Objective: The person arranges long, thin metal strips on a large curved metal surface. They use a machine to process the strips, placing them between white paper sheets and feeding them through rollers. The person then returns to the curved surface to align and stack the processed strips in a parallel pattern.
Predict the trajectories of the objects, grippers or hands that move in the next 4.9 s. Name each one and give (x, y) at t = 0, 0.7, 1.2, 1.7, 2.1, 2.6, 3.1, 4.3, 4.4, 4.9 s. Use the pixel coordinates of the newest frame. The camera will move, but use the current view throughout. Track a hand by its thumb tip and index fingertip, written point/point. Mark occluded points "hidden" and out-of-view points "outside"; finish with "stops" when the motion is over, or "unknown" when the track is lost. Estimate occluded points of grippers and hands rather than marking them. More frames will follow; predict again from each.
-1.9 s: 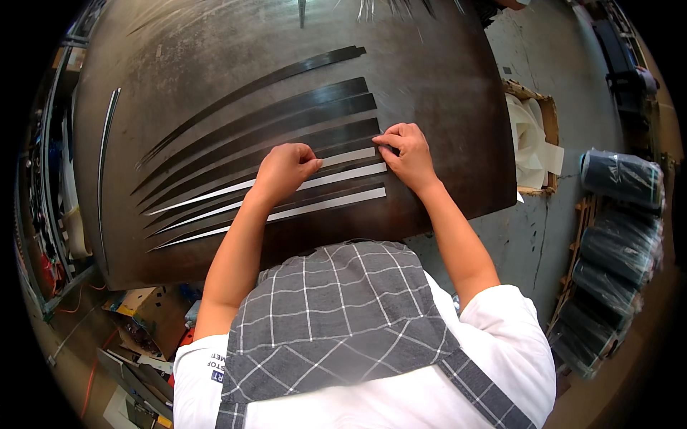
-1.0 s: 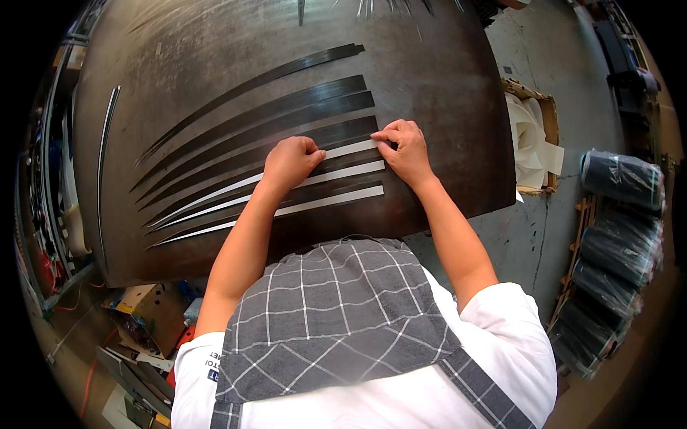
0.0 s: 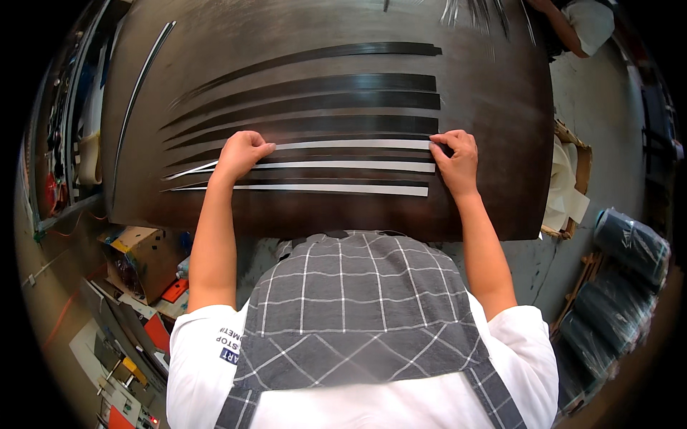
tapered silver metal strip: (303, 145) (296, 145) (274, 146) (259, 148) (257, 149) (259, 149) (260, 148) (315, 143) stops
left hand: (272, 148)/(260, 152) (275, 146)/(264, 151) (237, 153)/(231, 157) (198, 155)/(194, 160) (200, 155)/(195, 160) (198, 156)/(193, 160) (196, 156)/(191, 151) (360, 71)/(359, 50) (362, 74)/(361, 54) (358, 76)/(358, 55)
right hand: (433, 145)/(433, 138) (373, 142)/(379, 143) (317, 138)/(331, 143) (326, 135)/(340, 143) (329, 135)/(343, 143) (330, 136)/(343, 144) (328, 135)/(336, 143) (445, 37)/(439, 43) (444, 38)/(440, 44) (431, 42)/(429, 44)

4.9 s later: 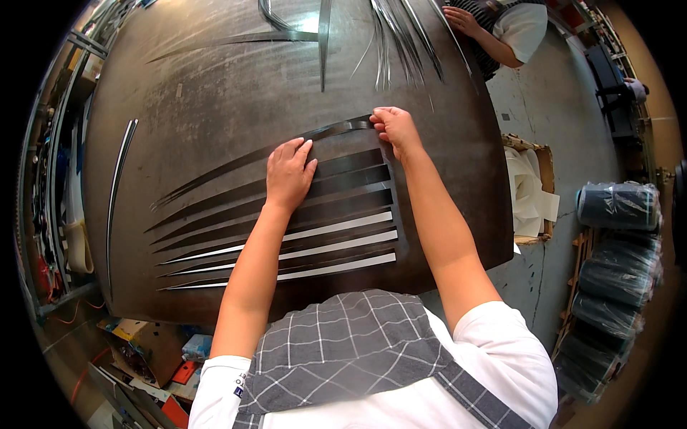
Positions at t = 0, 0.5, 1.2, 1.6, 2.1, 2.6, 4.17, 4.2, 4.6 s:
tapered silver metal strip: (266, 152) (262, 153) (262, 153) (257, 155) (270, 226) (267, 232) (285, 219) stops
left hand: (314, 162)/(310, 141) (311, 162)/(307, 142) (309, 161)/(306, 143) (311, 153)/(307, 134) (326, 218)/(324, 213) (339, 210)/(329, 214) (287, 219)/(275, 224) (282, 219)/(270, 225) (277, 220)/(266, 226)
right hand: (373, 110)/(372, 112) (379, 110)/(376, 112) (370, 123)/(370, 118) (365, 123)/(363, 121) (386, 196)/(383, 195) (393, 193)/(384, 191) (385, 197)/(383, 191) stops

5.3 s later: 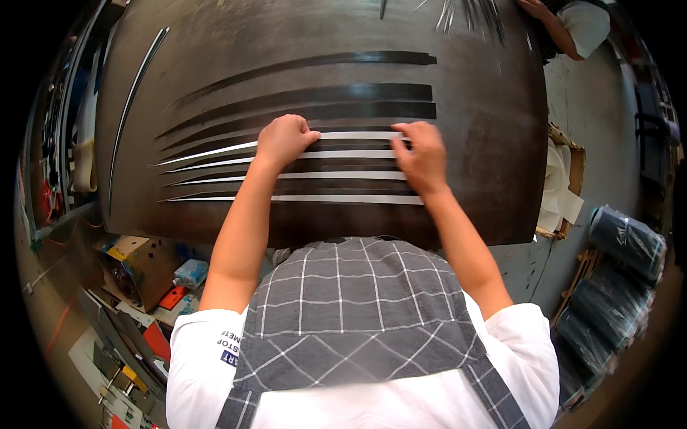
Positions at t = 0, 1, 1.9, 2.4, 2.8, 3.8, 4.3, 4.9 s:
tapered silver metal strip: (320, 136) (285, 137) (285, 137) (281, 135) (322, 141) stops
tapered silver metal strip: hidden hidden hidden hidden hidden hidden (306, 63) (292, 129)
left hand: (317, 135)/(303, 140) (199, 147)/(192, 154) (198, 148)/(192, 153) (172, 149)/(170, 150) (232, 164)/(222, 143) (365, 85)/(357, 61) (360, 83)/(356, 59) (372, 113)/(368, 112)
right hand: (395, 138)/(398, 129) (355, 125)/(371, 137) (358, 124)/(375, 137) (357, 122)/(374, 137) (363, 155)/(381, 133) (434, 46)/(428, 51) (422, 51)/(419, 52) (434, 114)/(433, 108)

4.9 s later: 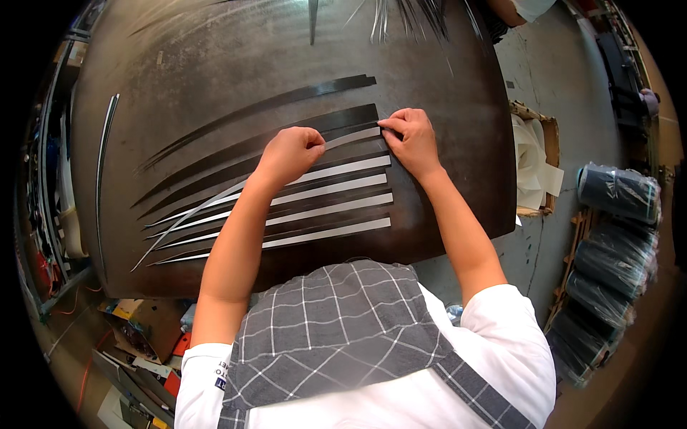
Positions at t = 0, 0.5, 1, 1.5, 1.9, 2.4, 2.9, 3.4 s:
tapered silver metal strip: (249, 181) (263, 166) (264, 165) (270, 160) (259, 163) (258, 164) (262, 165) (242, 170)
left hand: (322, 147)/(318, 146) (337, 141)/(326, 144) (338, 141)/(327, 144) (291, 154)/(278, 160) (242, 168)/(233, 177) (244, 168)/(233, 177) (253, 166)/(241, 176) (195, 188)/(190, 195)
right hand: (385, 131)/(382, 125) (391, 132)/(382, 128) (386, 133)/(382, 127) (383, 134)/(384, 127) (386, 132)/(385, 125) (387, 132)/(386, 124) (301, 155)/(310, 153) (281, 154)/(297, 156)

